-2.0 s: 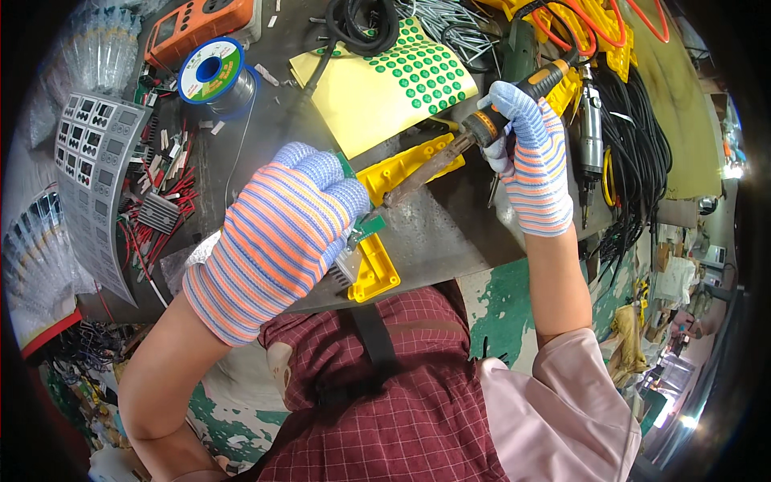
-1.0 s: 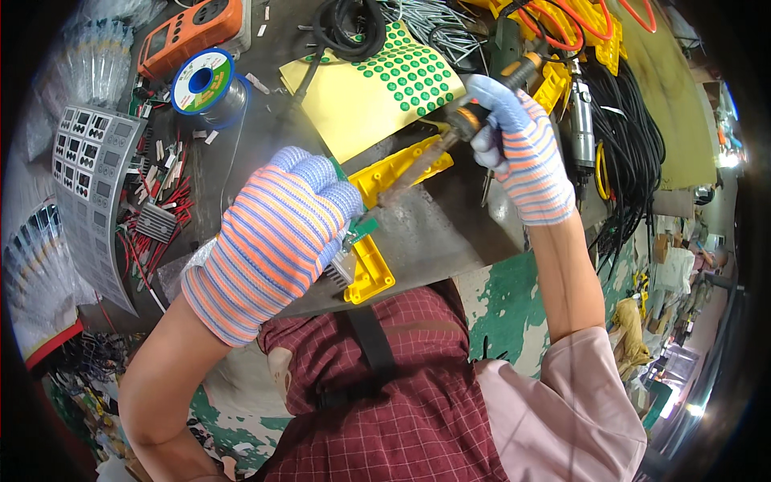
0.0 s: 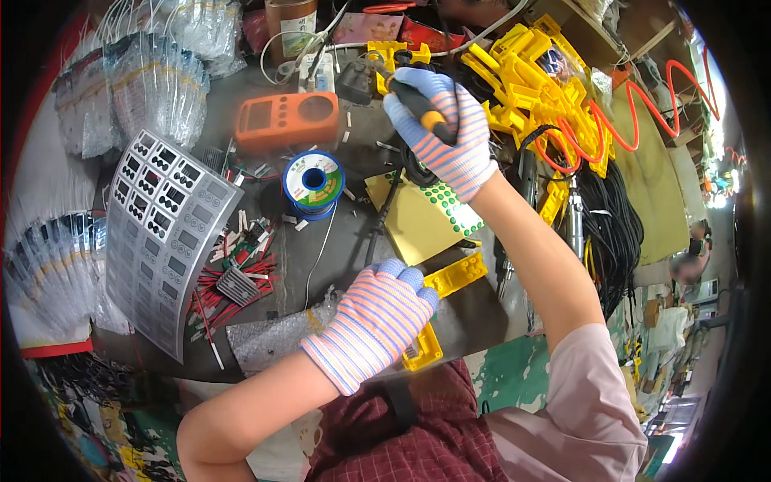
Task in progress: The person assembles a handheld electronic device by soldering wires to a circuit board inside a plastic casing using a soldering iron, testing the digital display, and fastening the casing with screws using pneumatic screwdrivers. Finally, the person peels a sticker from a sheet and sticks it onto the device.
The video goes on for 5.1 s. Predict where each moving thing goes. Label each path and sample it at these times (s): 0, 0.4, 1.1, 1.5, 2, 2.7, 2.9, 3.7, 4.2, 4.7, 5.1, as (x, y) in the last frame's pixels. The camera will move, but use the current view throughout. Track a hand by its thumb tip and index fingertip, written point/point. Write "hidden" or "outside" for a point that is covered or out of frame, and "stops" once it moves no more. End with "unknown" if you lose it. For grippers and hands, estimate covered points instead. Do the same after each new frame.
black and orange soldering iron: (412, 101) (377, 103) stops
green circuit board: (415, 301) (413, 295) (410, 288) (406, 290) (406, 290) (399, 288) (399, 299) hidden hidden hidden hidden
finned metal heat sink: (402, 345) (402, 345) (412, 355) (415, 357) (416, 354) (421, 353) (418, 362) (415, 359) stops
left hand: (423, 317)/(417, 301) (377, 302)/(375, 291) (386, 301)/(376, 257) (376, 293)/(368, 256) (375, 289)/(380, 259) (364, 287)/(364, 259) (366, 287)/(365, 266) (395, 287)/(385, 259) (400, 295)/(387, 264) (399, 301)/(388, 267) (396, 289)/(387, 259)
right hand: (394, 105)/(403, 76) (430, 131)/(419, 91) (414, 373)/(400, 334) (423, 372)/(400, 341) (426, 372)/(406, 340) (428, 367)/(408, 338) (427, 377)/(404, 348) (430, 375)/(416, 345) (432, 376)/(412, 349) (426, 380)/(408, 347) (425, 374)/(413, 341)

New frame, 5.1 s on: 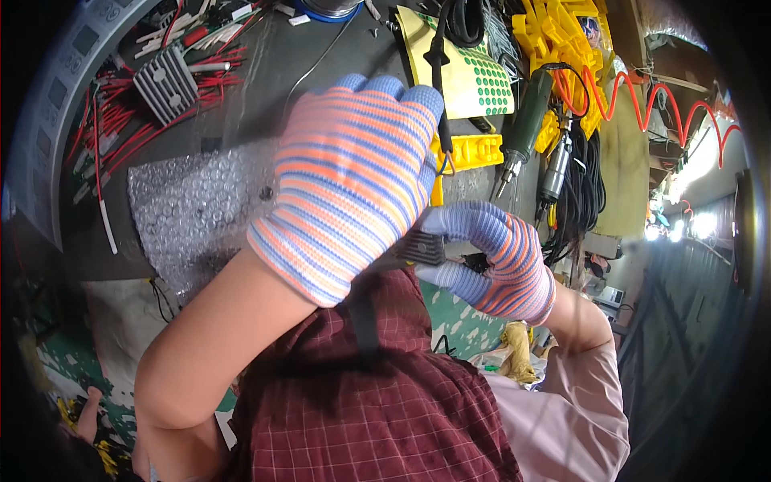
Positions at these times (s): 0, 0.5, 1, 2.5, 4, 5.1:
green circuit board: hidden hidden hidden (411, 163) (433, 212) (433, 212)
finned metal heat sink: (422, 248) (422, 244) (411, 253) hidden (421, 280) (421, 280)
left hand: (410, 148)/(413, 103) (409, 147)/(414, 103) (411, 151)/(414, 107) (506, 279)/(466, 241) (420, 220)/(444, 141) (452, 224)/(453, 204)
right hand: (424, 277)/(423, 225) (418, 268)/(426, 222) (415, 272)/(413, 226) (286, 251)/(294, 140) (527, 110)/(549, 101) unknown

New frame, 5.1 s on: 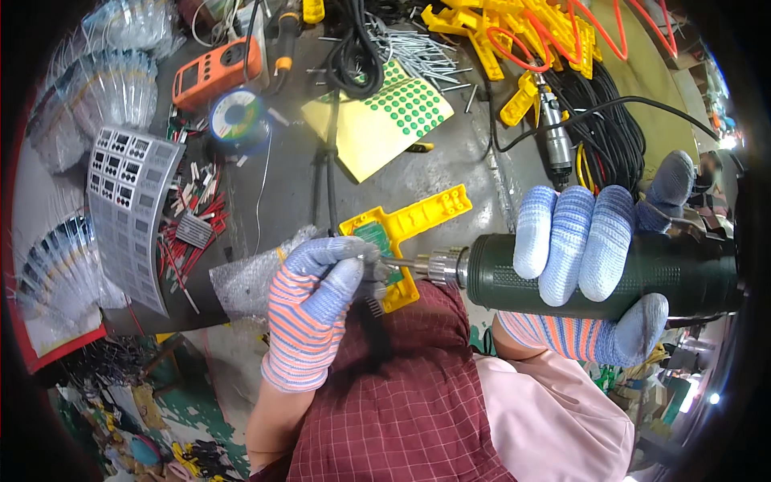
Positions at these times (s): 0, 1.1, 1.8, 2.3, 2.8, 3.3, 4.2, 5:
yellow plastic device casing: (394, 234) (394, 234) (394, 234) (394, 234) (394, 234) (394, 234) (394, 234) (380, 248)
finned metal heat sink: (375, 306) (375, 306) (375, 306) (375, 306) (375, 306) (375, 306) (375, 306) (335, 229)
dark green electric screwdriver: hidden (550, 284) (499, 311) (475, 315) (462, 337) (573, 164) (507, 82) (507, 82)
bundled black power cord: (354, 54) (354, 54) (354, 54) (354, 54) (354, 54) (354, 54) (361, 61) outside
bubble-wrapped heating plate: (259, 280) (259, 280) (259, 280) (259, 280) (259, 280) (259, 280) (287, 277) (300, 287)
left hand: (349, 264)/(355, 247) (358, 270)/(368, 253) (343, 294)/(371, 266) (344, 285)/(363, 262) (358, 280)/(369, 260) (358, 267)/(349, 227) (351, 301)/(320, 242) (317, 282)/(313, 256)

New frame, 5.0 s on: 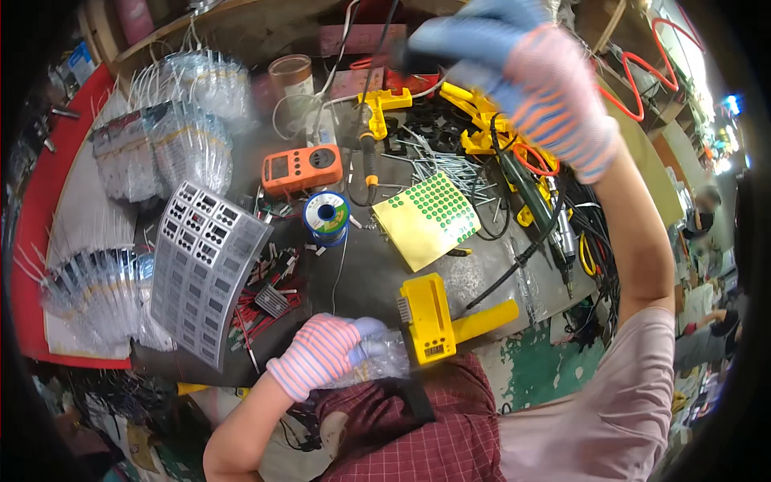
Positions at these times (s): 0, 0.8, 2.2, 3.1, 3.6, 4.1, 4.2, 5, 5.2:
yellow plastic device casing: (438, 325) (443, 317) (432, 311) stops
finned metal heat sink: (405, 310) (407, 293) stops
bundled black power cord: (557, 181) (447, 80) (451, 91) (453, 188) (433, 178) stops
bubble-wrapped heating plate: (367, 355) (343, 356) (339, 347) stops
gray sheet of panel stickers: (205, 268) (205, 268) (214, 262) (238, 275) (228, 283) (231, 284) (231, 287) (232, 261) (232, 261)
display panel sticker: hidden hidden hidden hidden hidden (271, 270) (267, 276) (339, 310) (373, 293)
left hand: (381, 352)/(376, 333) (399, 359)/(400, 321) (220, 296)/(235, 303) (242, 323)/(251, 298) (262, 317)/(262, 301) (267, 309)/(258, 300) (266, 309)/(257, 300) (335, 324)/(321, 308) (359, 323)/(338, 296)
right hand: (461, 59)/(430, 41) (350, 125)/(336, 126) (320, 135)/(323, 125) (324, 134)/(314, 122) (279, 318)/(274, 293) (277, 297)/(273, 282) (276, 303)/(269, 289) (360, 299)/(374, 296) (373, 339)/(374, 311)

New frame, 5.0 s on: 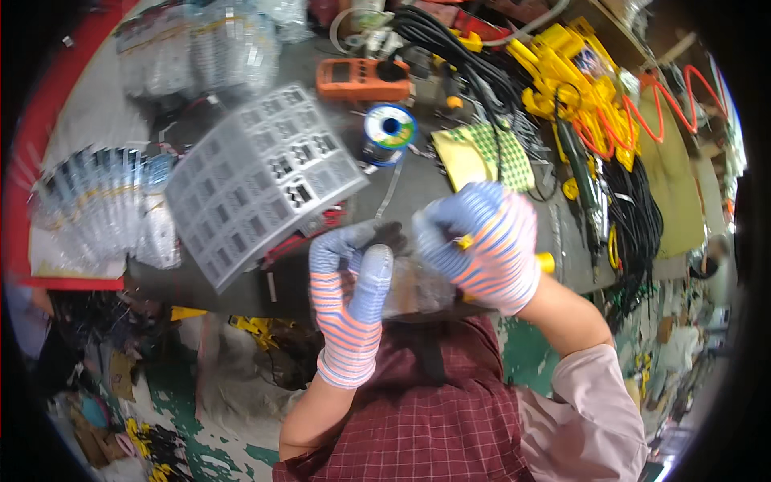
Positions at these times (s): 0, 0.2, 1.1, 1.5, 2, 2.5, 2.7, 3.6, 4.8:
display panel sticker: (388, 236) (433, 221) (482, 281) stops
left hand: (385, 251)/(368, 231) (412, 254)/(392, 219) (460, 307)/(439, 279) (458, 313)/(434, 303) (462, 306)/(436, 295) (461, 310)/(466, 281) (456, 308)/(459, 279) (457, 309)/(442, 254) (458, 310)/(441, 266)
right hand: (420, 225)/(436, 224) (423, 274)/(432, 241) (496, 275)/(498, 293) (495, 276)/(496, 292) (492, 275)/(492, 291) (483, 285)/(501, 289) (509, 267)/(532, 260) (481, 304)/(482, 269) (480, 311)/(475, 282)

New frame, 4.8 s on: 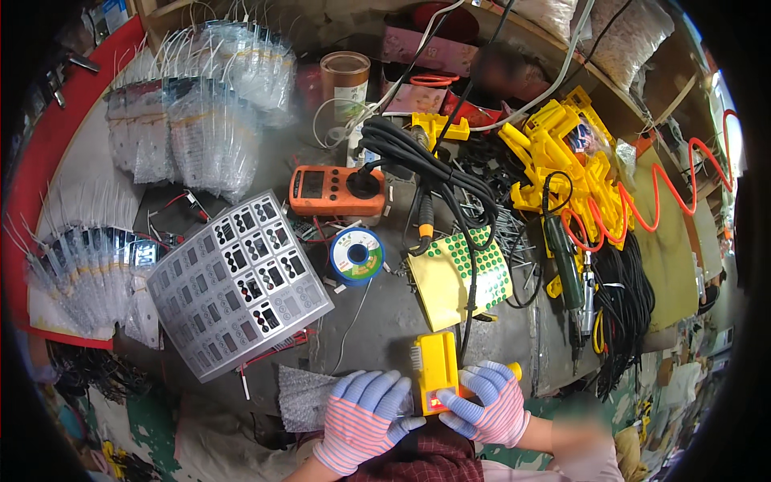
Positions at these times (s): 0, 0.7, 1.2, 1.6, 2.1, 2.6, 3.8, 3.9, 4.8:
green circuit board: hidden hidden hidden hidden hidden hidden (414, 401) (414, 398) (426, 411)
yellow plastic device casing: (440, 376) (440, 376) (440, 376) (440, 376) (440, 376) (440, 376) (432, 394) (434, 390) (445, 394)
finned metal heat sink: (416, 358) (416, 358) (416, 358) (416, 358) (416, 358) (416, 358) (401, 437) (402, 434) (421, 436)
bundled black power cord: (434, 169) (434, 169) (434, 169) (434, 169) (434, 169) (434, 169) (591, 318) stops
right hand: (445, 417)/(437, 398) (447, 411)/(438, 391) (453, 413)/(435, 396) (453, 413)/(436, 394) (460, 410)/(449, 388) (438, 302)/(420, 269) (618, 268)/(619, 244) (618, 276)/(623, 252) (517, 375)/(507, 361)

